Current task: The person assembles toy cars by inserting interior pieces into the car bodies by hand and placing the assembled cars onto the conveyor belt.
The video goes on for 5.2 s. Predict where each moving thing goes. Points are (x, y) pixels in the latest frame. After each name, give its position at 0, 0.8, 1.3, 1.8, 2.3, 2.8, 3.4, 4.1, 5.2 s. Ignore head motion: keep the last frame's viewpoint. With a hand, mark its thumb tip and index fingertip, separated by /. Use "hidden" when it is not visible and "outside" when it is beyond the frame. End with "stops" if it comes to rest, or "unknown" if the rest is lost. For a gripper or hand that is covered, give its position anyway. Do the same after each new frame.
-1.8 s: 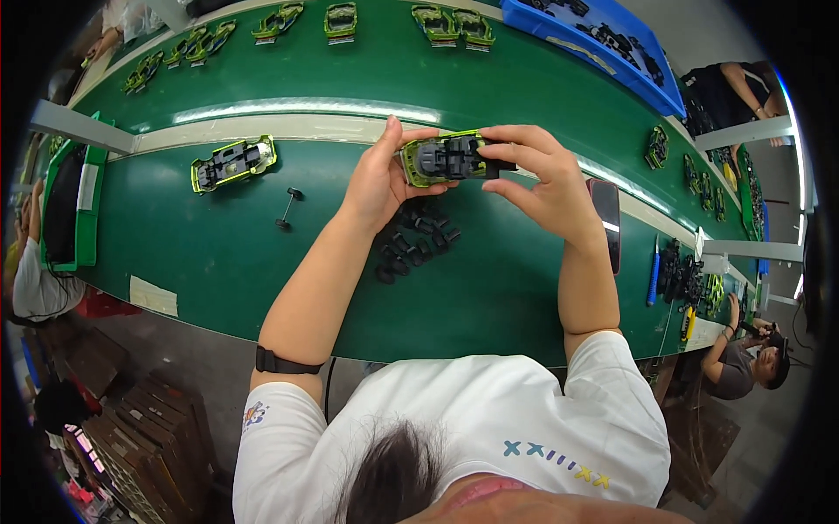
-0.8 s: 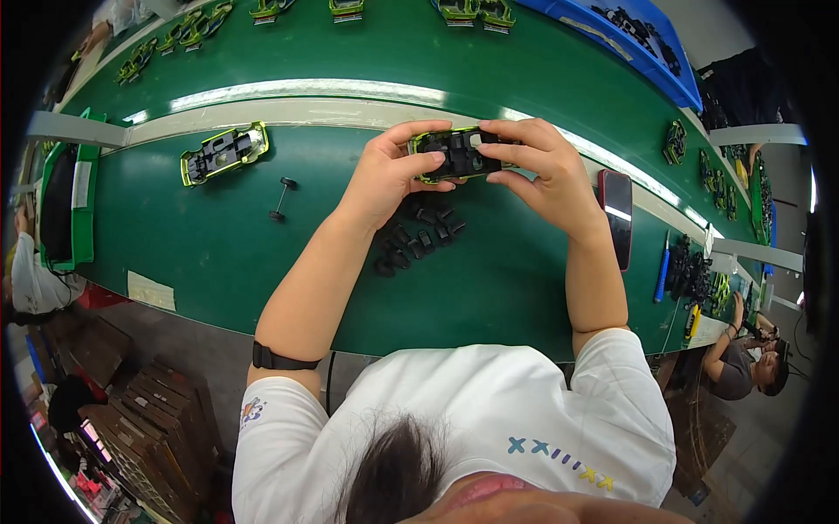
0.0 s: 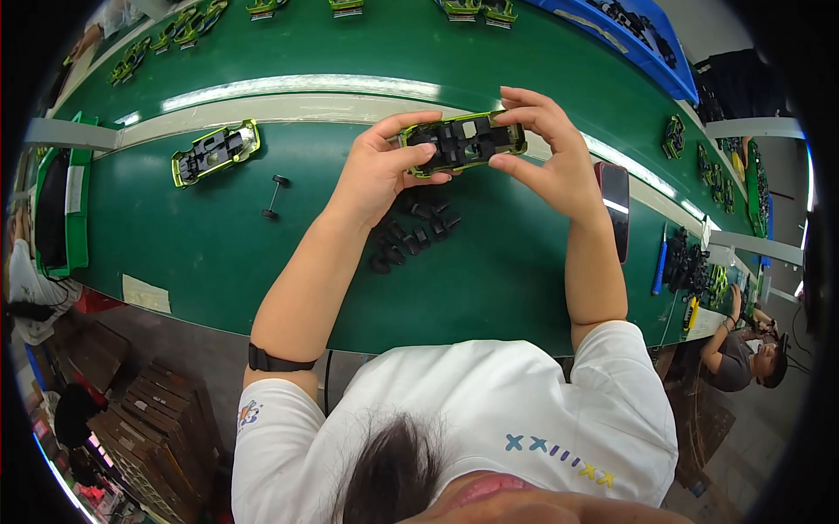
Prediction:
lime green toy car body: (463, 141) (466, 144) (464, 142) (467, 149) (467, 149) (467, 146) (469, 144) (471, 144) (387, 78)
black plastic car interior tray: (459, 143) (462, 145) (460, 143) (462, 150) (462, 149) (462, 147) (464, 145) (465, 146) (382, 83)
right hand: (497, 159)/(500, 120) (513, 146)/(504, 119) (517, 126)/(524, 87) (478, 141)/(493, 134) (466, 155)/(496, 126) (466, 152)/(499, 119) (477, 147)/(498, 119) (489, 126)/(498, 125) (434, 159)/(402, 145)

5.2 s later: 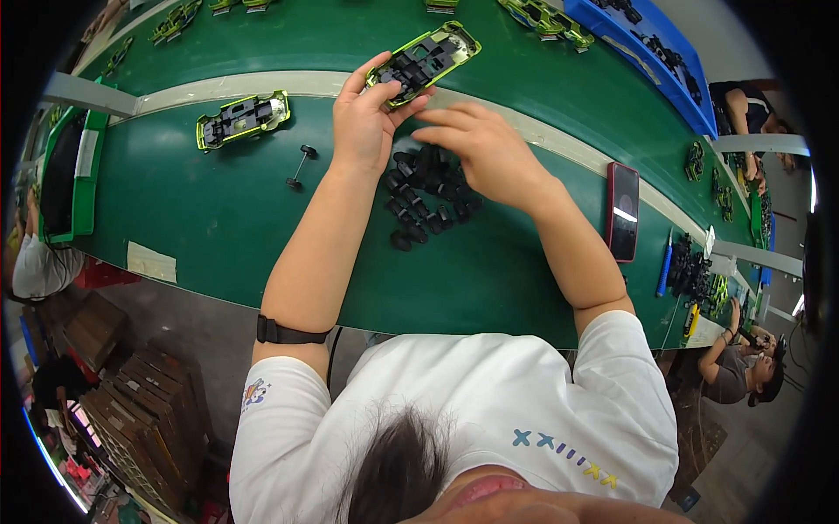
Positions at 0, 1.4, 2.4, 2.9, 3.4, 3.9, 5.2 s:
lime green toy car body: (422, 64) (493, 138) (499, 135) (497, 133) (497, 132) (504, 130) (510, 132)
black plastic car interior tray: (417, 68) (488, 139) (491, 136) (490, 134) (489, 134) (496, 131) (502, 133)
left hand: (392, 84)/(390, 54) (464, 141)/(476, 107) (470, 142)/(477, 106) (465, 137)/(471, 102) (466, 139)/(474, 103) (464, 140)/(474, 98) (461, 162)/(483, 100)
right hand: (460, 145)/(432, 128) (525, 132)/(523, 122) (510, 122)/(520, 109) (509, 128)/(519, 110) (510, 122)/(517, 109) (522, 122)/(533, 102) (534, 114)/(533, 108)

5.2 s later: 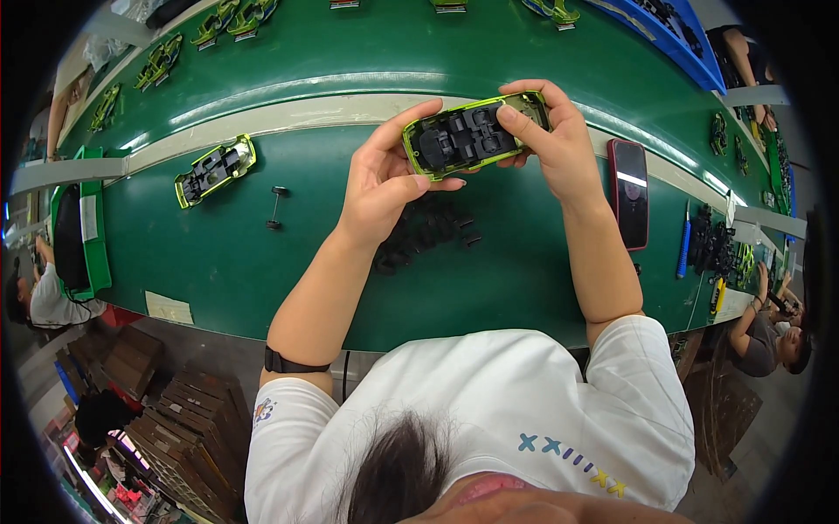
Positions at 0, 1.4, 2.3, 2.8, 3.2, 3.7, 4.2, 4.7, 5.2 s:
lime green toy car body: (475, 134) (452, 109) (457, 118) (488, 141) (482, 140) (463, 124) (480, 125) (670, 96) (685, 112)
black plastic car interior tray: (465, 138) (450, 120) (454, 129) (481, 150) (476, 149) (458, 133) (476, 133) hidden hidden
small black toy seat piece: (484, 130) (452, 106) (457, 113) (488, 136) (482, 136) (461, 117) hidden hidden hidden
left hand: (421, 182)/(437, 103) (443, 166)/(431, 111) (446, 168)/(445, 119) (462, 190)/(466, 134) (460, 185)/(464, 139) (457, 170)/(443, 124) (477, 181)/(451, 123) (424, 140)/(396, 92) (400, 127)/(400, 111)
right hand: (499, 108)/(501, 98) (461, 166)/(456, 119) (507, 106)/(500, 80) (490, 119)/(492, 96) (487, 114)/(485, 95) (481, 118)/(508, 106) (464, 133)/(520, 114) (651, 87)/(681, 92) (671, 78)/(699, 88)

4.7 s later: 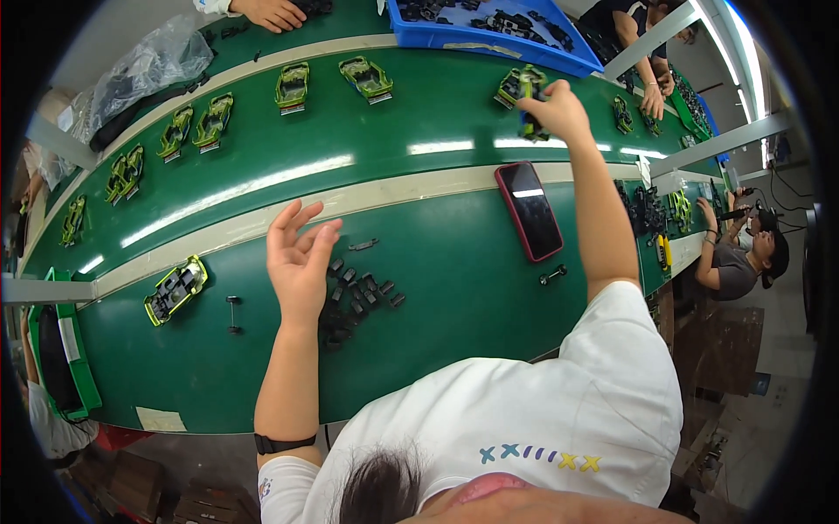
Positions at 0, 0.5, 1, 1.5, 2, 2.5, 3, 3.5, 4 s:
lime green toy car body: (532, 105) (558, 108) (565, 111) stops
lime green toy car body: (366, 79) (366, 79) (357, 86) (282, 215) (291, 207) (294, 204) (310, 215) (297, 216) (306, 217)
black plastic car interior tray: hidden hidden hidden hidden hidden outside (387, 59) (428, 217) (436, 206)
left hand: (328, 233)/(299, 200) (309, 228)/(306, 214) (315, 220)/(319, 214) (321, 218)/(281, 194) (286, 237)/(280, 211) (286, 240)/(279, 211) (289, 217)/(301, 201) (264, 212)/(278, 196) (271, 212)/(288, 197)
right hand: (516, 105)/(547, 93) (539, 85)/(569, 79) (352, 83)/(377, 55) (282, 185)/(311, 145) (430, 13)/(436, 9) (424, 8)/outside (421, 50)/(397, 40) (416, 206)/(406, 194) (451, 225)/(449, 196)

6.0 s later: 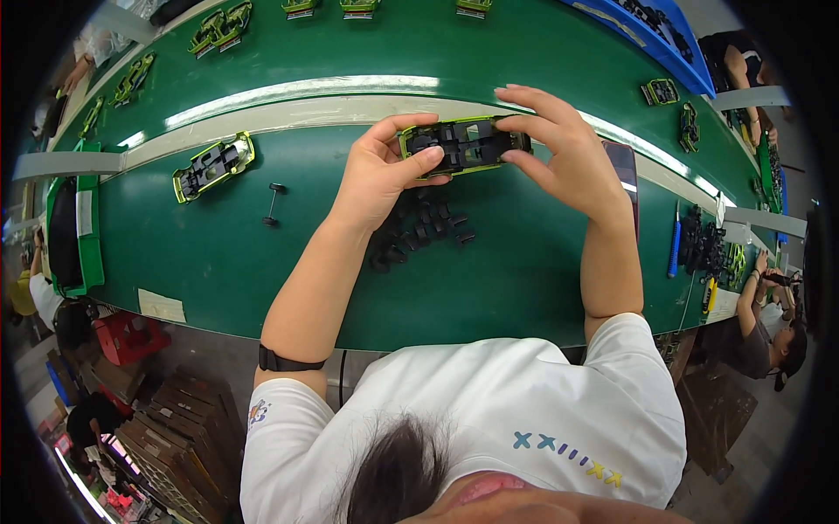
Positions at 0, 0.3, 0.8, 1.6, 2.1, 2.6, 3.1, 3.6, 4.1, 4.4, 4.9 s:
lime green toy car body: (464, 144) (464, 144) (466, 143) (468, 142) (466, 134) (400, 95) (361, 89) (358, 91) (431, 118) (441, 126) (443, 122)
black plastic car interior tray: (463, 144) (464, 144) (460, 145) (463, 144) (460, 136) (401, 98) (367, 88) (365, 89) (430, 118) (438, 127) (439, 124)
small black toy seat piece: hidden hidden hidden hidden hidden hidden hidden (448, 196) (460, 104) (460, 119) (458, 116)
left hand: (437, 149)/(433, 119) (441, 150)/(437, 119) (441, 152)/(435, 120) (428, 150)/(438, 115) (421, 141)/(429, 109) (374, 116)/(368, 92) (345, 106)/(336, 85) (341, 107)/(334, 86) (405, 128)/(404, 98) (417, 138)/(415, 104) (414, 136)/(414, 102)
right hand: (512, 151)/(505, 125) (515, 150)/(507, 124) (484, 134)/(493, 107) (484, 128)/(493, 123) (508, 101)/(492, 115) (469, 67)/(471, 62) (422, 193)/(402, 181) (452, 202)/(441, 184) (469, 99)/(470, 90) (463, 110)/(465, 111) (478, 85)/(514, 50)

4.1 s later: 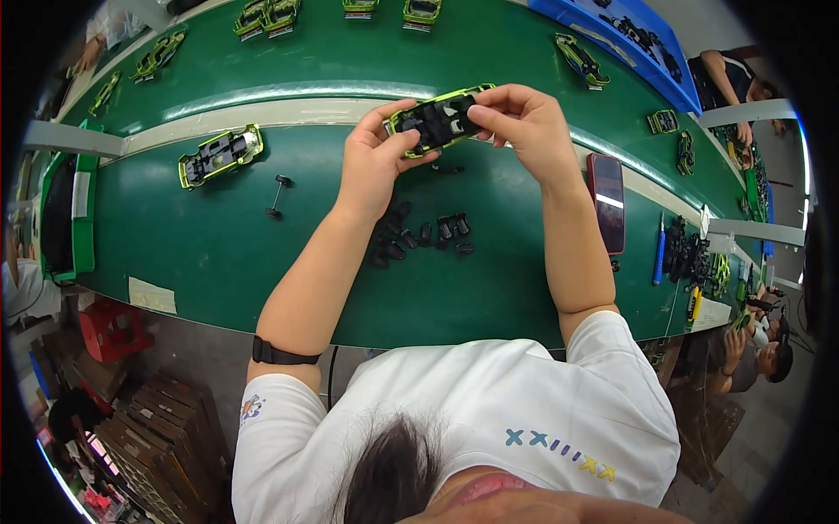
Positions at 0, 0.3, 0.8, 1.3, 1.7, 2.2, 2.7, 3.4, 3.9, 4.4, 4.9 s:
lime green toy car body: (440, 121) (448, 129) (451, 126) (455, 131) (452, 129) (453, 131) (432, 105) (565, 62) (580, 66) stops
black plastic car interior tray: (435, 123) (443, 132) (444, 129) (448, 134) (444, 132) (445, 134) (425, 111) (562, 66) hidden hidden hidden
small black toy seat piece: (464, 111) (463, 126) (462, 123) (463, 128) (457, 127) (458, 129) (436, 101) hidden hidden hidden hidden
lime green toy car body: (421, 12) (421, 12) (421, 12) (421, 12) (421, 12) (421, 12) (421, 12) (421, 12) (421, 12) (451, 25) (420, 92)
left hand: (412, 131)/(412, 103) (422, 141)/(422, 110) (420, 138)/(421, 107) (425, 142)/(426, 112) (416, 138)/(419, 110) (421, 140)/(421, 114) (407, 121)/(400, 100) (431, 139)/(422, 108) (422, 131)/(424, 122) (417, 125)/(401, 103) (399, 132)/(383, 105)
right hand: (473, 107)/(473, 99) (467, 117)/(468, 119) (482, 94)/(515, 65) (464, 111)/(474, 99) (462, 118)/(472, 100) (464, 123)/(468, 103) (488, 84)/(499, 90) (544, 60)/(577, 59) (468, 9)/(513, 4) (430, 18)/(473, 10) (452, 9)/(470, 18)

